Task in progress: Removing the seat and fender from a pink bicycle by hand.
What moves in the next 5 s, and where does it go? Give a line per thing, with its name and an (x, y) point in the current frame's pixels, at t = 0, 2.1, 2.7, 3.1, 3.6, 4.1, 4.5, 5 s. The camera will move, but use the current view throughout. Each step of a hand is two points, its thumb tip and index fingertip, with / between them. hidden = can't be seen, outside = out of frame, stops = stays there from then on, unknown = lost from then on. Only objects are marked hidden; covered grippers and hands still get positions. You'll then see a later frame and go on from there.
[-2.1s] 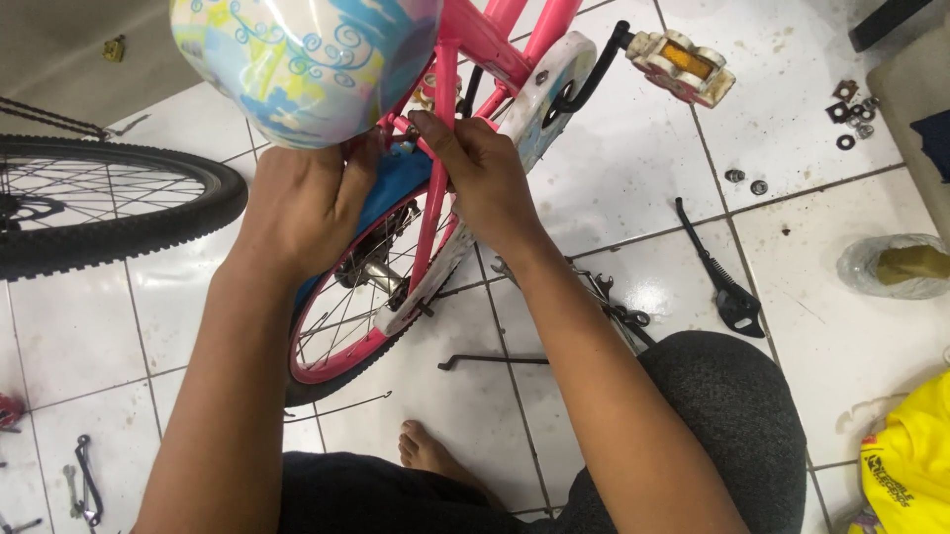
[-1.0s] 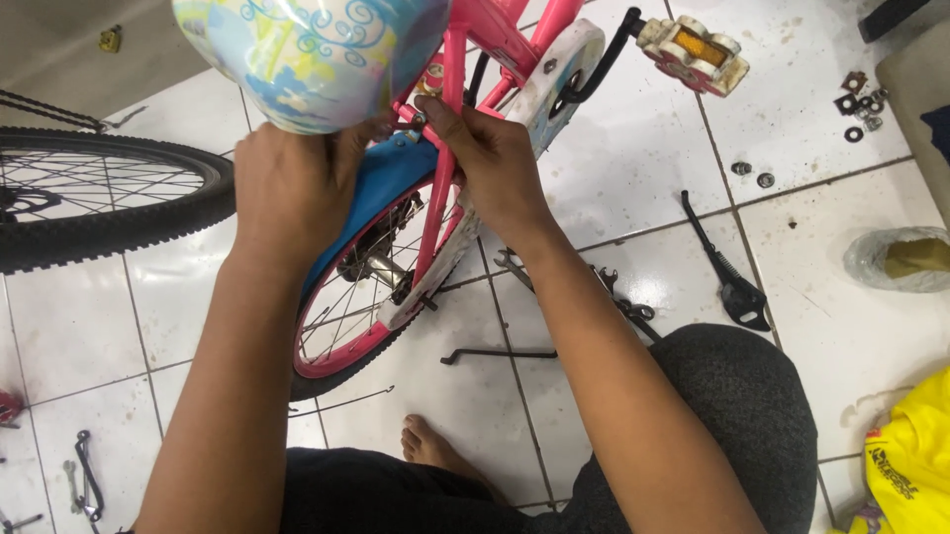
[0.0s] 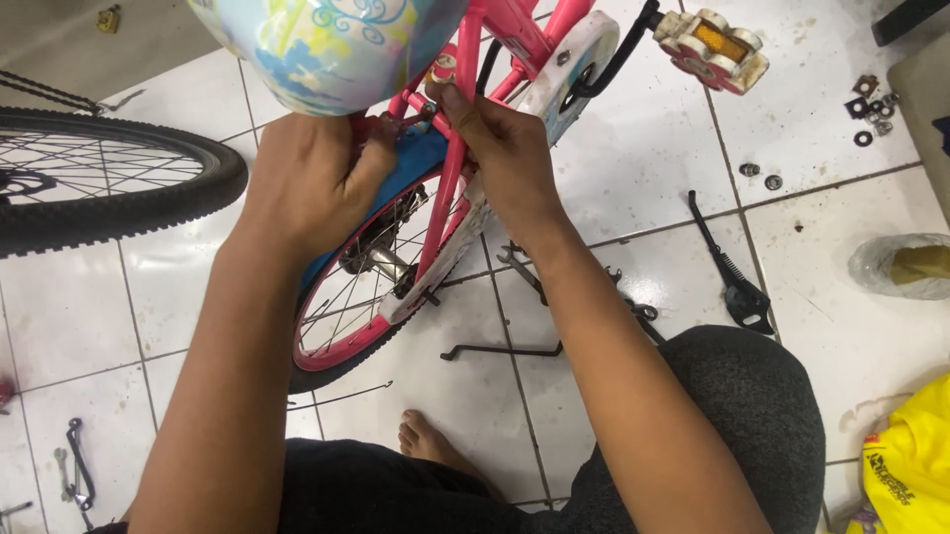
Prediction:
stubby red-handled screwdriver: hidden (512, 504) (487, 394) (500, 385) (386, 189) (394, 177) (400, 169) (406, 159)
right hand: (452, 100)/(424, 100) (520, 495)/(489, 467) (508, 399)/(488, 378) (523, 398)/(491, 362) (425, 224)/(407, 179) (448, 174)/(477, 149) (438, 170)/(444, 141) (445, 166)/(440, 146)

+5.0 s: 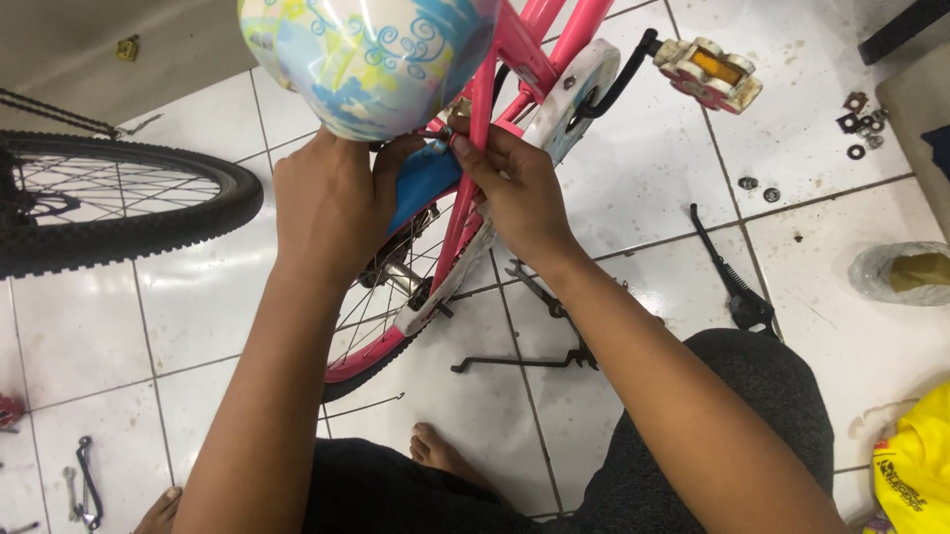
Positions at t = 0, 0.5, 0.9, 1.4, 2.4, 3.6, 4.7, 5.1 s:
left hand: (419, 140)/(378, 140) (404, 119)/(371, 139) (396, 125)/(392, 123) (392, 122)/(386, 124) (414, 125)/(386, 158) (402, 117)/(361, 142) (405, 142)/(392, 156) (407, 136)/(389, 146)

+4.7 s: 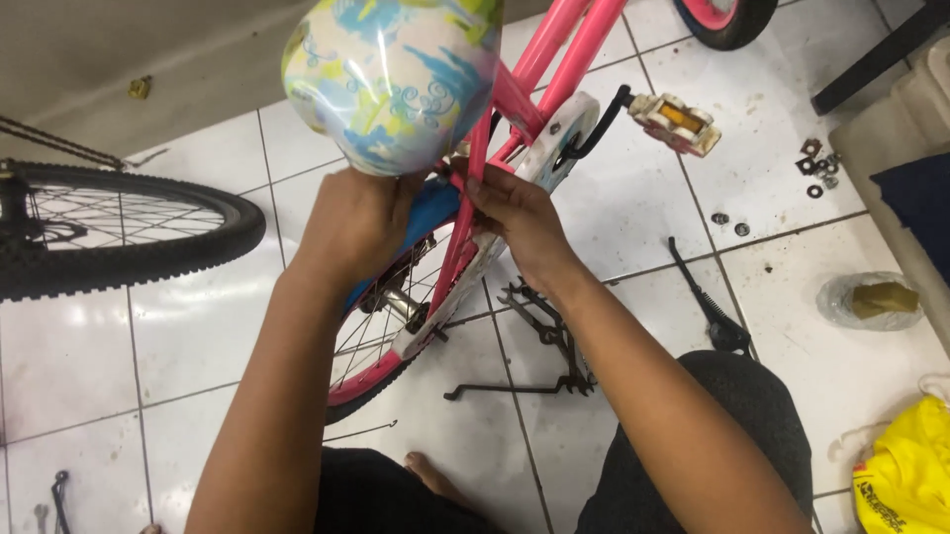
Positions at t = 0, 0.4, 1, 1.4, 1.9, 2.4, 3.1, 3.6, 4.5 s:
left hand: (416, 178)/(403, 190) (418, 173)/(400, 182) (405, 168)/(402, 170) (420, 173)/(413, 158) (430, 176)/(412, 173) (419, 169)/(398, 186) (404, 168)/(405, 161) (408, 150)/(379, 184) (434, 165)/(390, 184)

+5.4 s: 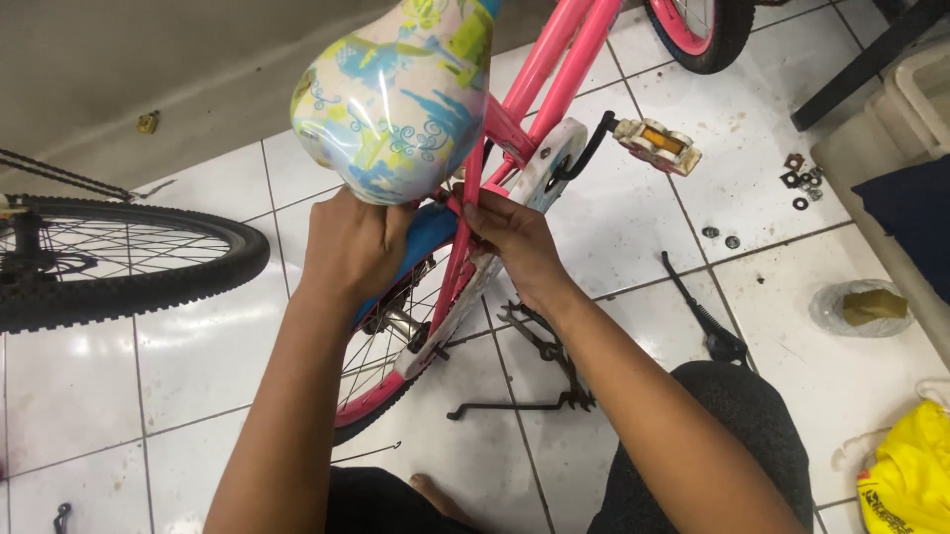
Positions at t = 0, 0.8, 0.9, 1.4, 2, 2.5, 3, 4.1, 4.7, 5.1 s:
left hand: (412, 193)/(396, 194) (413, 185)/(392, 198) (398, 187)/(391, 187) (400, 188)/(381, 222) (406, 185)/(379, 221) (399, 191)/(388, 211) (415, 183)/(388, 219) (404, 198)/(392, 221) (398, 194)/(390, 205) (416, 194)/(397, 196)

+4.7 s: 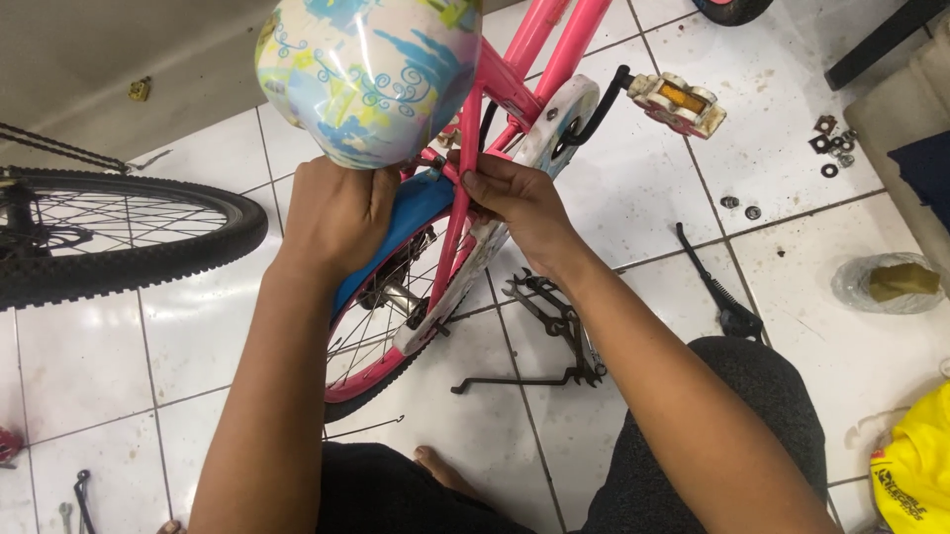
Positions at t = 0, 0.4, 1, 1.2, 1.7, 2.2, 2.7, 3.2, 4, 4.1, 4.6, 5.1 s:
left hand: (388, 157)/(381, 169) (408, 156)/(388, 159) (415, 150)/(387, 178) (431, 155)/(385, 183) (393, 152)/(379, 175) (388, 146)/(373, 174) (390, 153)/(388, 159) (400, 149)/(382, 178) (401, 138)/(368, 195) (396, 142)/(369, 191) (391, 140)/(374, 187) (390, 142)/(376, 186)
right hand: (462, 181)/(455, 160) (463, 182)/(458, 160) (464, 180)/(459, 159) (463, 180)/(459, 159) (465, 179)/(460, 158) (465, 177)/(459, 157) (465, 178)/(461, 157) (465, 177)/(462, 155) (488, 162)/(473, 140) (480, 169)/(474, 141) (455, 167)/(445, 153) (454, 168)/(446, 158)

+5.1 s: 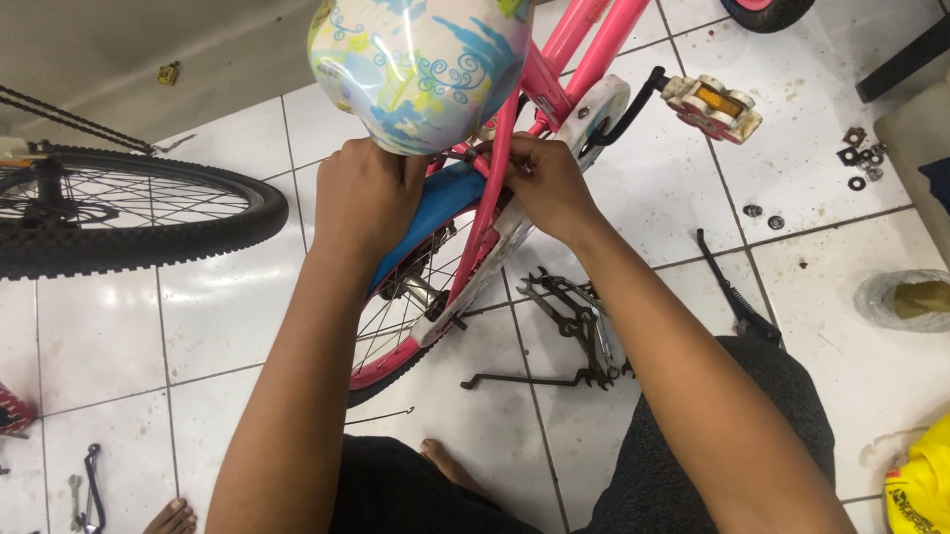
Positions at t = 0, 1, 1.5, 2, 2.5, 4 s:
left hand: (422, 135)/(403, 178) (410, 137)/(401, 171) (420, 141)/(411, 166) (424, 139)/(387, 178) (426, 134)/(413, 160) (416, 147)/(404, 159)
right hand: (481, 163)/(473, 153) (488, 159)/(476, 154) (489, 159)/(474, 155) (482, 159)/(474, 162) (535, 125)/(481, 158) (509, 141)/(479, 162)

